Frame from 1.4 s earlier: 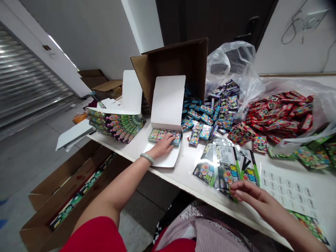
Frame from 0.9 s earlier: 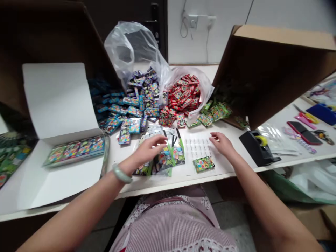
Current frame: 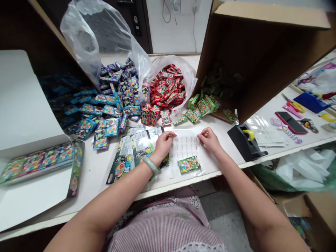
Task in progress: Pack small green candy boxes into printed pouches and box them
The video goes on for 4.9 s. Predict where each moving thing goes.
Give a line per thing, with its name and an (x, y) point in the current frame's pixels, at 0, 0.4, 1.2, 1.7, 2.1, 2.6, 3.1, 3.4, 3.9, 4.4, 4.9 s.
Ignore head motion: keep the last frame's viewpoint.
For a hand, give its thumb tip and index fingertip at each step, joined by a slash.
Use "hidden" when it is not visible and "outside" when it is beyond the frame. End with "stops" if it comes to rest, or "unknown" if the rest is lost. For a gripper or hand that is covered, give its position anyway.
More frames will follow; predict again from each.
left hand: (172, 138)/(175, 137) (175, 139)/(176, 133) (180, 141)/(178, 142) (179, 142)/(178, 141) (181, 143)/(180, 141) (181, 142)/(180, 142) (181, 142)/(178, 141) (178, 141)/(176, 141) (176, 141)/(175, 141) (175, 141)/(174, 141) (174, 141)/(174, 137)
right hand: (197, 135)/(202, 134) (196, 139)/(196, 135) (196, 141)/(198, 141) (196, 141)/(199, 143) (190, 143)/(194, 142) (190, 143)/(193, 143) (189, 144)/(194, 144) (190, 145)/(195, 145) (190, 145)/(195, 146) (193, 146)/(193, 142) (190, 159)/(188, 157)

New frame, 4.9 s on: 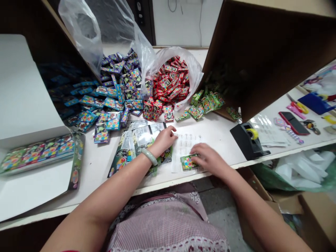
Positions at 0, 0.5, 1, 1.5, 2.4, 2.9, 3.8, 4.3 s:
black and green printed pouch: hidden (131, 147) (131, 147) (131, 147) (108, 175) hidden outside hidden
bunch of green candy boxes: (208, 104) (208, 104) (202, 105) (194, 115) (193, 120) stops
left hand: (176, 137)/(176, 133) (173, 136)/(174, 131) (154, 135)/(155, 134) (127, 144)/(129, 139) (136, 167)/(129, 148) (115, 166)/(120, 148) (115, 185)/(120, 172) (110, 174)/(118, 159)
right hand: (192, 156)/(190, 154) (196, 129)/(194, 126) (209, 96)/(211, 94) (201, 109)/(206, 104) (139, 138)/(140, 135) (122, 158)/(126, 156) (129, 184)/(136, 172) (137, 205)/(136, 186)

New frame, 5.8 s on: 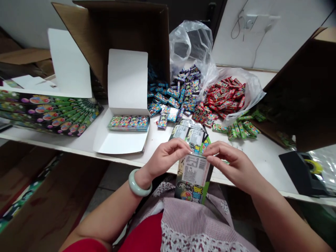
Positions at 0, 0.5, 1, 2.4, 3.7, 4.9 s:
black and green printed pouch: (193, 178) (194, 178) (198, 170) (196, 170) (179, 137) (189, 144)
green candy box: hidden hidden hidden hidden (253, 125) (220, 136)
left hand: (190, 153)/(191, 156) (190, 159)/(192, 158) (192, 148)/(194, 149) (198, 148)/(195, 150) (168, 133)/(161, 128) (183, 155)/(188, 133)
right hand: (206, 159)/(205, 160) (210, 163)/(208, 161) (236, 145)/(231, 144) (200, 146)/(202, 149) (258, 125)/(257, 126) (217, 150)/(220, 134)

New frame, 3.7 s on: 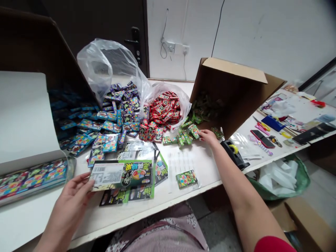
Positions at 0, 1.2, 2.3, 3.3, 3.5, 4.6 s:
black and green printed pouch: (122, 175) (136, 178) (128, 184) (110, 184) (107, 187) (118, 185)
green candy box: (194, 131) (163, 159) (146, 173) hidden hidden hidden
red candy box: hidden hidden hidden (144, 146) (146, 151) (145, 169)
left hand: (99, 179)/(90, 174) (131, 197)/(133, 165) (126, 204)/(121, 171) (111, 203)/(101, 171) (110, 204)/(99, 173) (117, 206)/(111, 172)
right hand: (197, 131)/(197, 131) (164, 175)/(162, 157) (150, 173)/(147, 162) (148, 141)/(151, 141) (152, 151)/(154, 146) (154, 178)/(139, 163)

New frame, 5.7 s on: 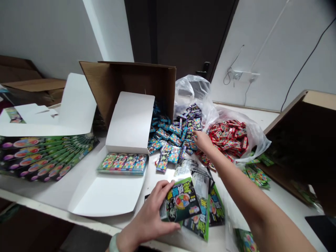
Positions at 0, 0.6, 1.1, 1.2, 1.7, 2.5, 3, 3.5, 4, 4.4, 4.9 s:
black and green printed pouch: (179, 201) (175, 194) (178, 191) (178, 193) (189, 203) (189, 207) (191, 210) (191, 208) (184, 199) (180, 198) (179, 194)
purple candy box: (192, 137) (199, 153) (200, 187) (199, 189) (218, 207) (215, 205) (218, 210) (214, 207) hidden hidden hidden
blue candy box: hidden hidden (194, 152) (194, 152) (194, 152) (194, 152) (194, 152) (194, 152) (194, 152) (192, 148) (205, 190)
left hand: (176, 231)/(175, 183) (173, 214)/(172, 178) (178, 213)/(175, 179) (178, 213)/(176, 179) (186, 227)/(187, 184) (184, 232)/(188, 190) (188, 237)/(191, 191) (187, 234)/(189, 189) (182, 225)/(180, 183) (178, 224)/(176, 182) (179, 215)/(175, 180)
right hand: (193, 137)/(191, 135) (206, 156)/(206, 151) (208, 206)/(199, 179) (204, 209)/(192, 180) (223, 228)/(207, 194) (216, 225)/(205, 190) (219, 230)/(211, 197) (215, 234)/(212, 190) (197, 156)/(197, 153) (193, 151)/(194, 149) (209, 184)/(208, 174)

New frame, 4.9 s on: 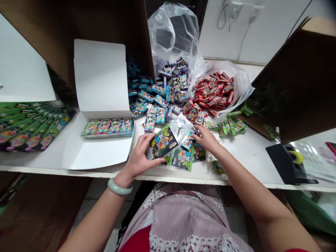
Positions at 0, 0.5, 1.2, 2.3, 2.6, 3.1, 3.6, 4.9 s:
black and green printed pouch: (162, 143) (170, 148) (174, 150) (184, 184) (183, 183) (182, 184) (181, 184) (172, 182)
blue candy box: (188, 140) (201, 135) (190, 144) (181, 160) (180, 159) (180, 160) (179, 158) (175, 173)
left hand: (164, 158)/(158, 133) (170, 164)/(166, 136) (175, 168)/(167, 139) (180, 182)/(178, 159) (179, 182)/(177, 160) (178, 183)/(179, 162) (176, 183)/(176, 162) (135, 183)/(143, 161)
right hand: (192, 135)/(192, 127) (201, 147)/(198, 127) (188, 156)/(189, 137) (189, 167)/(182, 160) (187, 165)/(180, 158) (186, 167)/(179, 162) (186, 172)/(182, 159) (179, 190)/(172, 188)

